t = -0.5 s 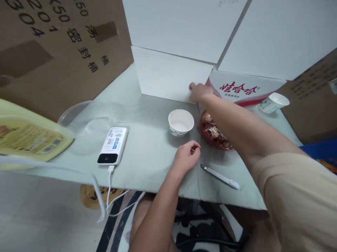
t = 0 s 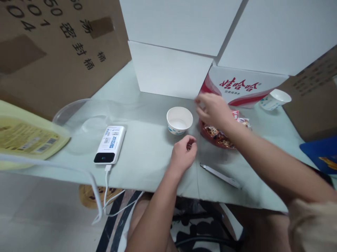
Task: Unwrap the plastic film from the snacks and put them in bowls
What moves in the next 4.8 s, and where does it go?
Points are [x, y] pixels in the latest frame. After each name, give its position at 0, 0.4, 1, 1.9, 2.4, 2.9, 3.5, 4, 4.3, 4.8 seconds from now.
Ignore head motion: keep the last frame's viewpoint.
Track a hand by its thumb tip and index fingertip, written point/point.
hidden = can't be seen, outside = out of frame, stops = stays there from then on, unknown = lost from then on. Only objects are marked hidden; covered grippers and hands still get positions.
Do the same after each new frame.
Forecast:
pink plastic bowl: [221, 133] [221, 133] [247, 124] [195, 105] [203, 122] stops
white paper bowl: [180, 120] [185, 118] [208, 120] [240, 132] [248, 133] stops
white utility knife: [220, 176] [220, 176] [220, 176] [220, 176] [220, 176] [221, 170] [267, 160] [254, 157] [265, 159] [256, 162]
brown and white snack packet: [245, 126] [245, 126] [245, 126] [245, 126] [184, 124] [182, 118] [208, 156] [206, 154] [201, 149] [200, 148]
clear plastic film: hidden hidden hidden hidden [192, 126] [202, 125] [236, 162] [230, 160] [222, 154] [220, 153]
bunch of film-wrapped snacks: [224, 130] [224, 130] [259, 119] [211, 102] [234, 127] stops
left hand: [195, 143]/[198, 142] [188, 130]/[187, 130] [203, 135]/[199, 135] [196, 134]/[190, 118] [189, 131]/[184, 129] [207, 130]/[204, 127] [234, 170]/[225, 156] [235, 166]/[214, 145] [225, 164]/[213, 145] [224, 161]/[212, 146]
right hand: [199, 106]/[194, 103] [235, 150]/[233, 145] [252, 144]/[250, 139] [229, 142]/[247, 126] [244, 151]/[255, 137] [225, 173]/[219, 164] [263, 165]/[254, 160] [245, 160]/[240, 157] [254, 159]/[242, 154] [254, 163]/[246, 158]

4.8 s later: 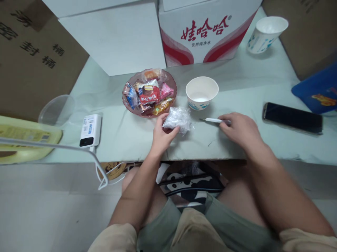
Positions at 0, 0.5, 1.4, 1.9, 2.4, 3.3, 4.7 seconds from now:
pink plastic bowl: [150, 94] [149, 92] [164, 82] [152, 84] [156, 85] stops
white utility knife: [217, 121] [228, 121] [228, 121] [228, 121] [228, 121] [205, 119] [216, 121]
brown and white snack packet: [177, 120] [177, 124] [177, 125] [183, 123] [189, 123] [184, 117] [189, 169]
clear plastic film: [179, 120] [176, 122] [176, 125] [182, 123] [189, 123] [186, 118] [189, 160]
bunch of film-wrapped snacks: [148, 91] [148, 90] [118, 94] stops
left hand: [181, 127]/[172, 115] [160, 114]/[152, 117] [161, 109]/[154, 114] [154, 113]/[161, 104] [182, 132]/[184, 119] [183, 129]/[187, 123] [181, 130]/[174, 137]
right hand: [220, 122]/[216, 119] [185, 138]/[177, 126] [184, 135]/[179, 126] [191, 131]/[185, 129] [204, 126]/[200, 122] [202, 123]/[203, 120] [197, 144]/[188, 146]

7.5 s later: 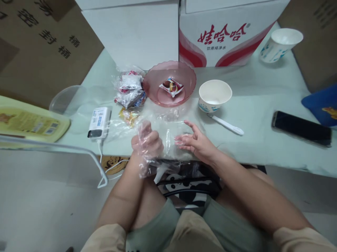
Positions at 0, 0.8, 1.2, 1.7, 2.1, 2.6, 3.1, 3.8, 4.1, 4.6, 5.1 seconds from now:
clear plastic film: [159, 141] [191, 136] [187, 132] [185, 129] [180, 135] [195, 136] [191, 156] [188, 135] [184, 135] [187, 138] [187, 134]
right hand: [180, 138]/[184, 122] [210, 123]/[222, 106] [215, 121]/[235, 100] [211, 130]/[218, 109] [205, 131]/[204, 124] [223, 120]/[225, 126] [202, 136]/[200, 125] [193, 128]/[198, 127] [193, 131]/[193, 123] [200, 131]/[194, 122] [197, 130]/[199, 115]

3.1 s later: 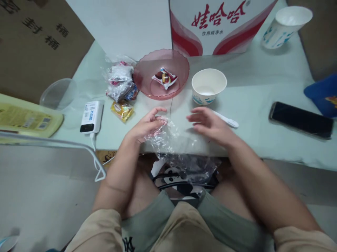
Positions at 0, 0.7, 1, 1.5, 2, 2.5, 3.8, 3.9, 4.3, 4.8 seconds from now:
clear plastic film: [182, 150] [179, 129] [176, 129] [178, 132] [178, 127] [177, 124] [178, 124] [178, 123] [197, 112] hidden
left hand: [166, 124]/[165, 112] [160, 104]/[168, 111] [173, 119]/[172, 116] [167, 121]/[166, 118] [168, 125]/[161, 113] [170, 122]/[167, 118] [179, 127]/[179, 117] [178, 124]/[178, 120] [171, 117]/[169, 110] [135, 103]/[135, 109]
right hand: [192, 129]/[191, 118] [185, 121]/[190, 120] [184, 125]/[185, 116] [191, 125]/[185, 115] [188, 123]/[191, 108] [186, 121]/[185, 119] [181, 127]/[178, 118] [180, 125]/[183, 113] [196, 116]/[205, 117] [200, 83]/[206, 88]

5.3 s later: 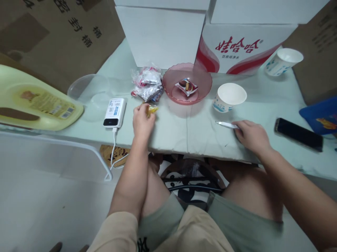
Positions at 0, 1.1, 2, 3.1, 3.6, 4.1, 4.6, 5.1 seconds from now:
white utility knife: [230, 125] [220, 125] stops
yellow snack packet: [150, 110] [187, 124] [192, 126] [204, 129] [200, 129] [193, 138] [197, 87] [197, 95]
clear plastic film: [150, 110] [186, 123] [186, 123] [197, 139] [181, 131] [172, 142] [160, 155] [173, 151]
left hand: [153, 116]/[151, 107] [183, 113]/[183, 121] [180, 109]/[176, 110] [188, 112]/[190, 118] [184, 114]/[181, 120] unknown
right hand: [235, 129]/[231, 126] [221, 130]/[216, 125] [200, 138]/[196, 137] [210, 131]/[204, 119] [196, 133]/[193, 125] [197, 134]/[183, 131] [200, 91]/[195, 85] [203, 120]/[202, 108]

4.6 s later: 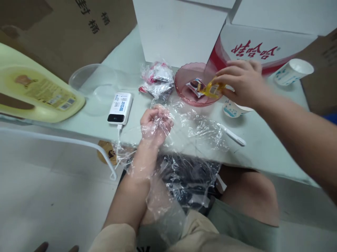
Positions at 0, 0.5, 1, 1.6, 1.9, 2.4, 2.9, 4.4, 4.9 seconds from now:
yellow snack packet: [213, 89] [208, 96] stops
clear plastic film: [171, 157] [185, 154] [202, 134] [202, 141] [199, 140] [206, 142] [199, 149] [209, 138] [210, 137]
left hand: [160, 107]/[157, 117] [168, 113]/[164, 121] [183, 118]/[180, 116] [184, 123]/[170, 103] [181, 127]/[179, 117] [187, 127]/[178, 127] [195, 125]/[188, 116] [208, 133]/[207, 129] [204, 126]/[201, 124]
right hand: [216, 93]/[213, 86] [219, 123]/[217, 111] [233, 134]/[240, 122] [231, 136]/[236, 122] [225, 142]/[226, 129] [236, 142]/[238, 138] [242, 137]/[242, 130] [221, 135]/[214, 127] [230, 142]/[226, 129]

